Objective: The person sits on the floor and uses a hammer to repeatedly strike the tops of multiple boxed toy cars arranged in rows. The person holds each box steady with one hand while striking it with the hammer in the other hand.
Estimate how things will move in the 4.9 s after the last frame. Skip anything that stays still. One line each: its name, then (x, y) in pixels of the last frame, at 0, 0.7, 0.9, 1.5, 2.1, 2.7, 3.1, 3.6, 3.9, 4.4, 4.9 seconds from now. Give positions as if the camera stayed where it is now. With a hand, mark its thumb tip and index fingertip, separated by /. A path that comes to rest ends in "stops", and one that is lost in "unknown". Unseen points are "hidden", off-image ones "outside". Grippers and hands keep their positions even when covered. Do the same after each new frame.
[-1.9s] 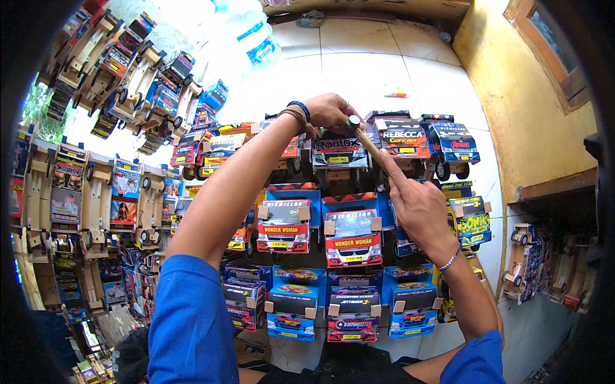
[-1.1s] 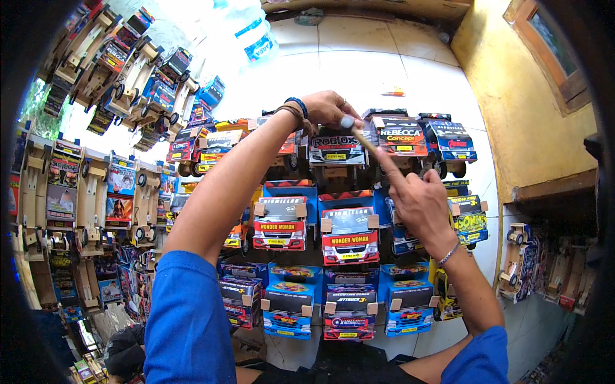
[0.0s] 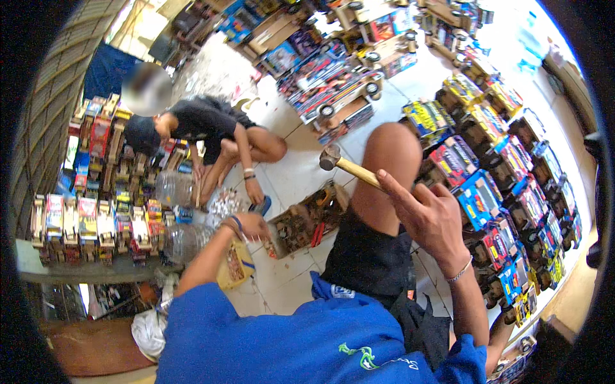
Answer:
wooden-handled hammer: (363, 174) (351, 182) (349, 181) (351, 181) (353, 182) (333, 179) (332, 180) (472, 182) (553, 254) (560, 275) (556, 287)
small brown cardboard tabs with nails: hidden hidden hidden hidden hidden hidden hidden (390, 177) (526, 246) (527, 271) (527, 262)
left hand: (269, 236)/(268, 237) (306, 237)/(300, 237) (302, 239)/(295, 239) (293, 229)/(288, 230) (288, 225)/(283, 224) (285, 223)/(284, 223) (283, 222)/(283, 221) (401, 188)/(405, 176) (525, 250)/(525, 250) (535, 261)/(527, 273) (540, 248)/(534, 261)
right hand: (401, 204)/(383, 174) (389, 206)/(361, 176) (385, 203)/(361, 177) (384, 204)/(366, 178) (390, 208)/(367, 179) (379, 208)/(350, 175) (366, 205)/(349, 175) (452, 225)/(456, 200) (529, 272)/(534, 251) (546, 283)/(541, 277) (546, 286)/(543, 280)

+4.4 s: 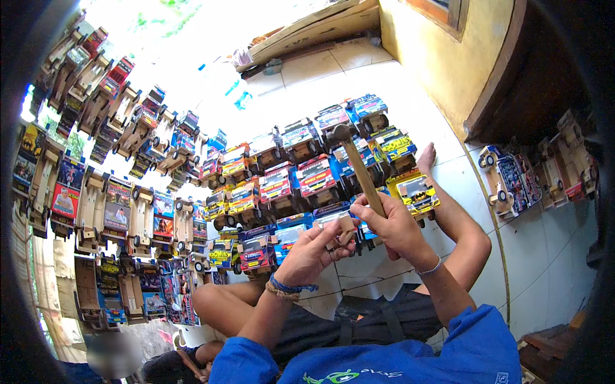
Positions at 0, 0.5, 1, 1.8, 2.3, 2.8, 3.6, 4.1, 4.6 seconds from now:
wooden-handled hammer: (364, 179) (387, 174) (384, 180) (342, 209) (348, 205) (365, 152) (366, 128) (387, 118) (369, 116)
left hand: (333, 221)/(352, 223) (334, 201)/(350, 205) (314, 234)/(317, 224) outside (245, 381)/(244, 378) (227, 180)/(240, 171) (340, 119)/(346, 118) (343, 108)/(338, 110) (344, 106)/(339, 111)
right hand: (358, 209)/(357, 209) (374, 197)/(371, 197) (373, 197)/(369, 198) (338, 231)/(336, 232) (341, 227)/(341, 229) (359, 167)/(351, 171) (361, 137)/(349, 138) (381, 130)/(376, 132) (373, 127)/(376, 123)

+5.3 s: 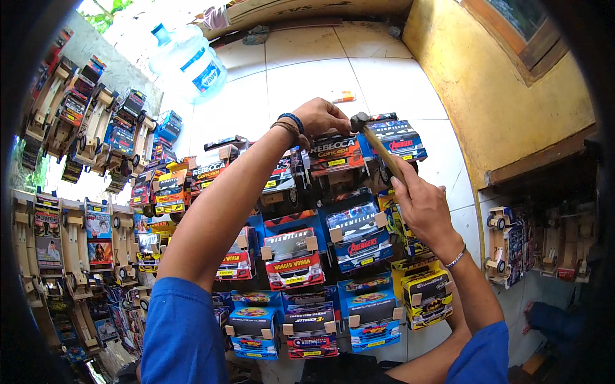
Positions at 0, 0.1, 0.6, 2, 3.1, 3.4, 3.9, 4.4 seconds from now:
wooden-handled hammer: (384, 156) (376, 153) (375, 152) (463, 195) (462, 195) (458, 195) (441, 157) (439, 151)
left hand: (349, 128)/(345, 127) (347, 127)/(345, 127) (349, 129)/(346, 128) (411, 106)/(408, 106) (412, 120)/(403, 119) (410, 121)/(400, 122) (407, 121)/(400, 124) (403, 120)/(398, 123)
right hand: (396, 184)/(396, 154) (393, 187)/(389, 149) (394, 187)/(386, 150) (461, 225)/(470, 197) (462, 223)/(469, 197) (460, 222)/(467, 195) (448, 187)/(451, 156) (446, 178)/(450, 145)

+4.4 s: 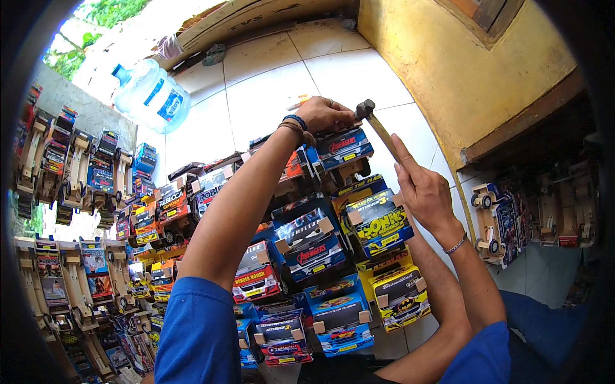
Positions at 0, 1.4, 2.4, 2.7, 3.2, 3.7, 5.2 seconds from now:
wooden-handled hammer: (386, 141) (364, 198) outside outside outside outside outside
left hand: (351, 115)/(348, 119) (307, 110)/(301, 108) outside (267, 369)/(271, 370) (260, 371)/(257, 366) (250, 369)/(249, 367) outside
right hand: (400, 169)/(397, 133) (378, 234)/(379, 187) outside outside outside outside outside

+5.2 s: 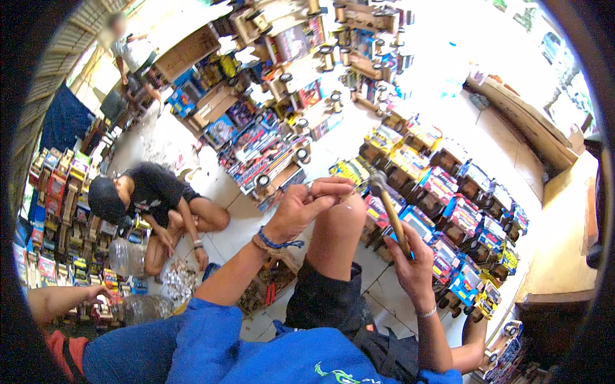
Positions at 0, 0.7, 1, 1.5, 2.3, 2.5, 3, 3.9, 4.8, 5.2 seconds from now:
wooden-handled hammer: (392, 215) (511, 285) (510, 280) (509, 273) (518, 256) (526, 246) (523, 224) (524, 223) (526, 225) (538, 243)
left hand: (333, 202)/(346, 191) (517, 203)/(514, 200) (513, 202)/(510, 200) (512, 204)/(509, 201) (509, 205)/(508, 201) (509, 204)/(507, 201) (509, 204)/(507, 201) (510, 203)/(509, 201) (509, 202)/(509, 201) (503, 207)/(501, 201)
right hand: (388, 242)/(396, 222) (505, 294)/(511, 287) (505, 289)/(512, 281) (504, 283)/(511, 274) (514, 267)/(520, 258) (522, 258)/(528, 247) (520, 240)/(527, 225) (519, 242)/(529, 224) (522, 245)/(531, 226) (528, 251)/(539, 243)

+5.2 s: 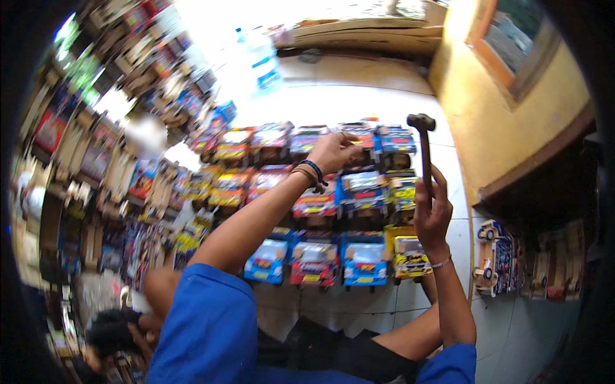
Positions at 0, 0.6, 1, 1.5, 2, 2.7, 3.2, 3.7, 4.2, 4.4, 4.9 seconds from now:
wooden-handled hammer: (426, 163) (198, 372) (214, 383) (214, 370) (219, 374) hidden hidden hidden hidden hidden hidden
yellow cutter bundled with metal ruler and cardboard: hidden hidden (209, 336) (209, 336) (209, 336) (196, 335) (177, 334) (285, 331) (268, 315) (266, 320) (294, 275)
left hand: (358, 152)/(355, 145) (204, 369)/(195, 335) (206, 362)/(204, 362) (216, 365)/(209, 362) (220, 363)/(208, 361) (228, 345)/(212, 337) (180, 355)/(186, 351) (278, 327)/(287, 317) (266, 303)/(273, 303) (266, 315)/(274, 318) (305, 290)/(286, 286)
right hand: (416, 184)/(427, 162) (197, 365)/(185, 349) (205, 358)/(193, 346) (218, 358)/(204, 347) (222, 357)/(207, 346) (217, 356)/(206, 344) (181, 331)/(178, 327) (283, 344)/(281, 325) (324, 285)/(337, 238) (323, 286)/(337, 241) (321, 285)/(335, 243)

